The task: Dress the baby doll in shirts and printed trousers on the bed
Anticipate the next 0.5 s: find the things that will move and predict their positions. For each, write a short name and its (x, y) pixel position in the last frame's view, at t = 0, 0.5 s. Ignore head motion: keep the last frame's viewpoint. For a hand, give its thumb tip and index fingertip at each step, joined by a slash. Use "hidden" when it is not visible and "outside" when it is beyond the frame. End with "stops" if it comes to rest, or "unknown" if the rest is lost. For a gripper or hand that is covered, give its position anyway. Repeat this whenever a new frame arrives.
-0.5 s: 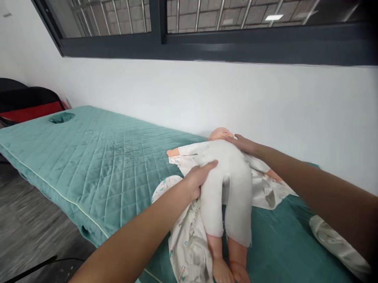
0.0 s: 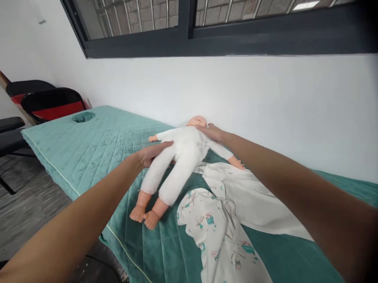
baby doll with white cloth body: (183, 151) (175, 149)
right hand: (197, 126)/(207, 126) (223, 145)/(227, 155)

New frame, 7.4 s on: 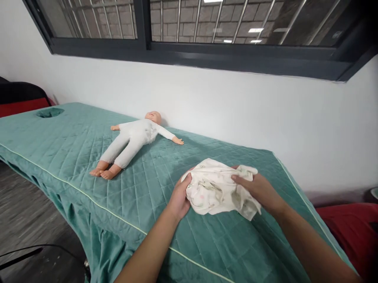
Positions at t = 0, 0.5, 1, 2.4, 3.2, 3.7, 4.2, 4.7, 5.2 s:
cream long-sleeved wrap shirt: (220, 187) (219, 185) (212, 187) (213, 188) (214, 188) (231, 189) (211, 197) (218, 195) (228, 202)
cream trousers with faint pastel print: (208, 191) (206, 179) (215, 185) (295, 215) (296, 213) (319, 236) stops
left hand: (192, 174)/(196, 167) (184, 169)/(202, 169) (186, 169)/(201, 168) (185, 171)/(196, 166) (187, 173)/(196, 169) (226, 165)/(224, 165) (189, 142)/(202, 139) (169, 150)/(175, 146) (185, 160)/(183, 156)
right hand: (232, 174)/(232, 169) (199, 211)/(187, 199) (223, 177)/(222, 166) (294, 216)/(297, 207) (297, 226)/(307, 208) (249, 183)/(248, 157) (238, 158)/(240, 166) (285, 167)/(279, 175) (276, 171)/(269, 172)

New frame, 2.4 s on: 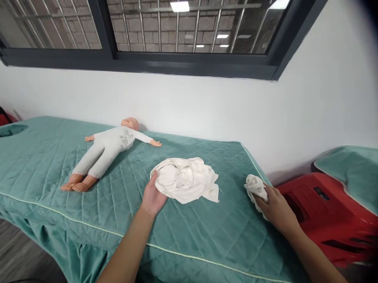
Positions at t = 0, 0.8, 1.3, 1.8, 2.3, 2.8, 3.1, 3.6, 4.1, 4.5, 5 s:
cream long-sleeved wrap shirt: (185, 180) (186, 179) (187, 176) (159, 183) (173, 182) (190, 188) (184, 200) (182, 195) (183, 190) (183, 190) (187, 176)
cream trousers with faint pastel print: (256, 191) (255, 189) (270, 200) stops
left hand: (159, 169)/(170, 163) (160, 171)/(170, 165) (180, 156)/(183, 157) (136, 140)/(149, 136) (129, 151)/(136, 146) (151, 158)/(151, 155) (175, 182)/(180, 179) (172, 170)/(169, 157) (168, 166)/(163, 159) (173, 164)/(163, 155) (178, 152)/(173, 149)
right hand: (252, 192)/(256, 184) (253, 199)/(260, 183) (201, 169)/(200, 147) (173, 148)/(181, 154) (217, 151)/(218, 158) (223, 156)/(221, 158) (190, 180)/(184, 174) (185, 174)/(192, 165) (198, 167)/(201, 162) (194, 166)/(206, 155) (194, 158)/(201, 151)

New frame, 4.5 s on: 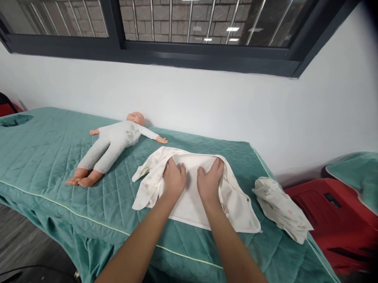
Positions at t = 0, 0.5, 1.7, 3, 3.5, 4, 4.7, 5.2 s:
cream long-sleeved wrap shirt: (191, 191) (194, 176) (194, 171) (195, 168) (204, 173) stops
left hand: (181, 164)/(171, 154) (185, 151)/(180, 148) (189, 162)/(182, 155) (147, 149)/(149, 145) (157, 178)/(163, 172) (153, 183)/(164, 174) (180, 183)/(182, 183) (187, 178)/(187, 180)
right hand: (204, 167)/(217, 157) (202, 158)/(210, 151) (199, 155)/(206, 151) (173, 147)/(175, 141) (182, 151)/(183, 145) (185, 152)/(184, 145) (189, 151)/(187, 145) (188, 151)/(191, 148)

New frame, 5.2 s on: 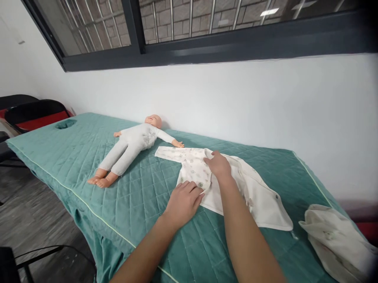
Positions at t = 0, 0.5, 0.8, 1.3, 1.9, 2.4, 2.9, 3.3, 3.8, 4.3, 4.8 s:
cream long-sleeved wrap shirt: (227, 187) (218, 185) (217, 184) (216, 183) (212, 184) (210, 183) (211, 183) (211, 183) stops
left hand: (202, 194)/(202, 195) (164, 175)/(161, 167) (180, 181)/(185, 178) (182, 182)/(187, 181) stops
right hand: (205, 158)/(210, 154) (199, 152)/(196, 150) (192, 161)/(190, 154) (254, 168)/(254, 166) (256, 172)/(254, 178) (270, 177)/(271, 177) (266, 167)/(264, 161) (245, 177)/(240, 175) (249, 174)/(251, 169) (244, 175)/(243, 174) (255, 168)/(253, 168)

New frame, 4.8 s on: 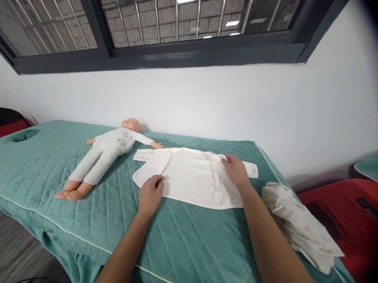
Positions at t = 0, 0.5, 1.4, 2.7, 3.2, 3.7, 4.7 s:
baby doll with white cloth body: (111, 145) (111, 145) (111, 145) (113, 143) (117, 131) (187, 159) (192, 166)
cream long-sleeved wrap shirt: (191, 177) (191, 177) (192, 176) (157, 169) (157, 169) (157, 169) (166, 179)
left hand: (161, 181)/(165, 179) (168, 184)/(174, 179) (173, 157)/(176, 144) (95, 139)/(104, 144) (96, 128)/(110, 134) (167, 155)/(173, 154) (164, 155)/(167, 154)
right hand: (223, 158)/(222, 158) (202, 165)/(200, 158) (206, 160)/(212, 150) (126, 121)/(135, 123) (126, 106)/(143, 107) (191, 131)/(203, 131) (163, 151)/(166, 147)

